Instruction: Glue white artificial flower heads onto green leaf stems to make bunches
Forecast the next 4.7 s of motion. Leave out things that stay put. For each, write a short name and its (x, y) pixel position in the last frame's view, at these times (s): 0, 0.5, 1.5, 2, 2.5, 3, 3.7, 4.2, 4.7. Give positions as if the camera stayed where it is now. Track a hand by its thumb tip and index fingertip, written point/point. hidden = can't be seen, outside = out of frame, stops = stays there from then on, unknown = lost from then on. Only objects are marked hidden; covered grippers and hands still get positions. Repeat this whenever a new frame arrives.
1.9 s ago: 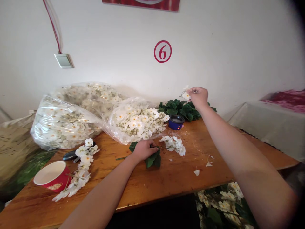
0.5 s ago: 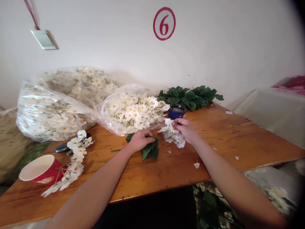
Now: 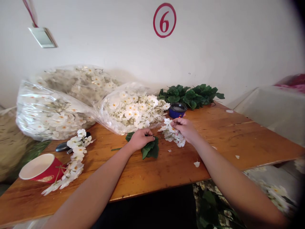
left hand: (155, 138)/(152, 139) (154, 138)/(151, 139) (157, 139)/(154, 141) (156, 138)/(153, 140) (156, 139)/(153, 141) (157, 139)/(152, 141) (156, 138)/(153, 140) (154, 139)/(154, 139) (155, 136)/(155, 131)
right hand: (170, 124)/(172, 125) (169, 124)/(170, 126) (164, 133)/(164, 126) (166, 134)/(164, 128) (164, 135)/(163, 130) (164, 134)/(162, 129) (166, 130)/(165, 125) (150, 125)/(144, 123) (145, 127)/(145, 125)

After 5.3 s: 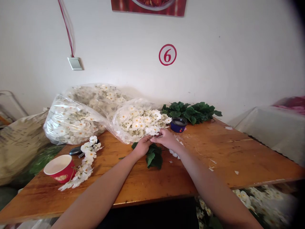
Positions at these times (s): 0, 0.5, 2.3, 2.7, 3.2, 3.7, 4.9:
white flower sprig: (155, 133) (156, 137) hidden (179, 115) (178, 116) (184, 115) hidden
left hand: (155, 140)/(157, 141) (155, 143)/(157, 144) (158, 145)/(155, 149) stops
right hand: (152, 140)/(154, 136) (158, 144)/(151, 127) unknown

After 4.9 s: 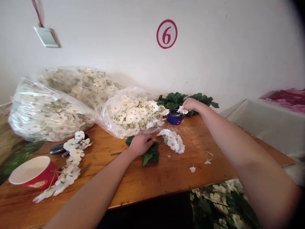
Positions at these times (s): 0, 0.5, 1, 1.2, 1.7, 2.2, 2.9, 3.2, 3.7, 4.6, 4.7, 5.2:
white flower sprig: hidden (180, 112) (179, 106) (180, 106) (181, 99) (188, 89) (180, 109) (179, 109) (183, 95) (181, 102) (180, 108) (178, 109)

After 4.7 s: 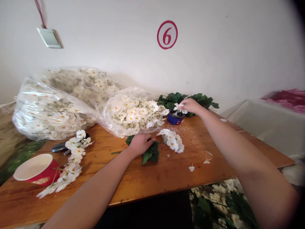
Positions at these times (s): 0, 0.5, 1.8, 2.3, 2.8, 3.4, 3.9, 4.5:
white flower sprig: (180, 108) (177, 109) (177, 97) (185, 73) (180, 106) (178, 110) (173, 109) (171, 109)
right hand: (179, 108)/(180, 108) (177, 109)/(177, 109) (181, 98)/(178, 99) (189, 73)/(186, 73) (180, 107)/(180, 106) (178, 110)/(178, 109) (173, 109)/(173, 109) (171, 109)/(171, 108)

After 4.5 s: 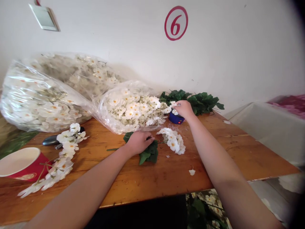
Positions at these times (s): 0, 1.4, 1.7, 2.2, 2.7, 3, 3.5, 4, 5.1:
white flower sprig: (174, 107) (175, 107) (176, 107) (178, 107) (183, 108) (185, 109) (186, 110) (188, 110) (190, 110)
right hand: (174, 107)/(174, 106) (176, 107)/(175, 105) (176, 107)/(176, 105) (179, 107)/(177, 105) (186, 108)/(182, 106) (188, 109)/(184, 108) (190, 110)/(186, 109) (192, 110)/(188, 110) (195, 108)/(190, 109)

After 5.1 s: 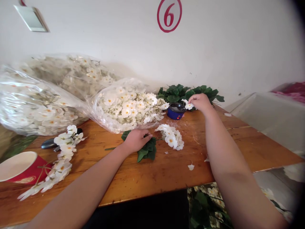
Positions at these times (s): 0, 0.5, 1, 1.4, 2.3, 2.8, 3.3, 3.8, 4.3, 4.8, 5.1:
white flower sprig: (188, 104) (182, 100) (177, 91) (179, 88) (172, 100) (174, 99) (181, 98) (185, 98) (184, 103) (184, 104) (185, 105)
right hand: (192, 103)/(188, 103) (188, 99)/(183, 99) (186, 91)/(180, 92) (187, 89)/(182, 89) (179, 101)/(174, 101) (182, 101)/(175, 100) (187, 102)/(182, 100) (190, 100)/(185, 98) (187, 101)/(184, 101) (188, 103)/(184, 102) (190, 104)/(184, 103)

